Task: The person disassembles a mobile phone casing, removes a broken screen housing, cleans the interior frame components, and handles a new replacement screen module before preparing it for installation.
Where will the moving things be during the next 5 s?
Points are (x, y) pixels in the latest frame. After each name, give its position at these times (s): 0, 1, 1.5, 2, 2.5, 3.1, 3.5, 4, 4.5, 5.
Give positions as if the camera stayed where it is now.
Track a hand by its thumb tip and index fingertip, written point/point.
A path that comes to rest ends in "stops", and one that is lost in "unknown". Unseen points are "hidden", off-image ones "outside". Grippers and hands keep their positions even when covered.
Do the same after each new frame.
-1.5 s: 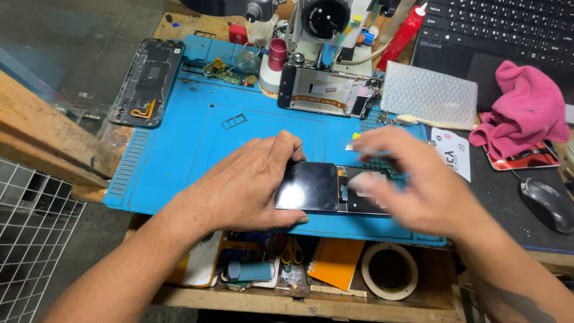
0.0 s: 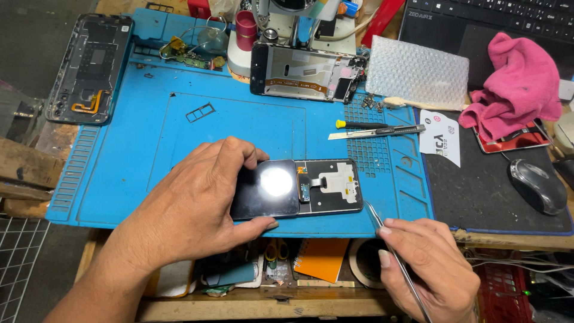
metal tweezers: (399, 263) (391, 263) (392, 264) (394, 266) (392, 264) (391, 234) (396, 219) (510, 182) (451, 220) (389, 302)
left hand: (270, 222)/(253, 161) (268, 221)/(252, 163) (268, 222)/(253, 164) (271, 222)/(253, 165) (269, 223)/(255, 164) (269, 221)/(255, 165) (269, 221)/(256, 165) (270, 222)/(256, 164) (272, 227)/(259, 161) (336, 286)/(327, 274)
right hand: (385, 247)/(388, 228) (382, 256)/(379, 233) (384, 257)/(380, 233) (384, 258)/(379, 233) (382, 256)/(376, 230) (378, 223)/(373, 199) (381, 210)/(374, 187) (484, 178)/(471, 171) (457, 236)/(464, 204) (426, 310)/(393, 302)

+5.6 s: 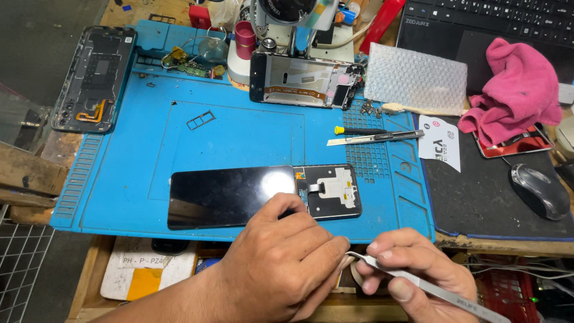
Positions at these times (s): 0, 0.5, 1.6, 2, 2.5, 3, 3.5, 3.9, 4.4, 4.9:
metal tweezers: (422, 285) (410, 291) (408, 280) (411, 263) (401, 264) (398, 262) (399, 264) (400, 259) (396, 238) (416, 204)
left hand: (338, 267)/(341, 250) (339, 269)/(341, 259) (344, 248)/(338, 244) (317, 228)/(310, 151) (298, 228)/(302, 149) stops
right hand: (397, 281)/(381, 254) (382, 283)/(386, 267) (389, 272)/(381, 265) (394, 238)/(385, 229) (383, 243)/(376, 232) (384, 244)/(375, 231) (384, 249)/(372, 230) (382, 242)/(369, 222) (380, 223)/(366, 203) (393, 196)/(374, 188)

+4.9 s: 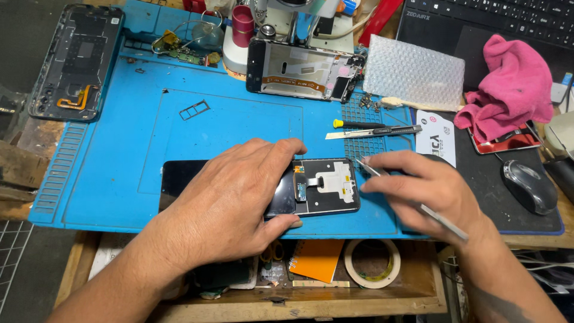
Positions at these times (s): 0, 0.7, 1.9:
metal tweezers: (413, 200) (478, 229) (455, 236)
left hand: (295, 225)/(299, 145) (287, 229)/(292, 124) (276, 225)/(278, 123)
right hand: (389, 192)/(371, 183) (456, 222)/(430, 201) (418, 215)/(414, 202)

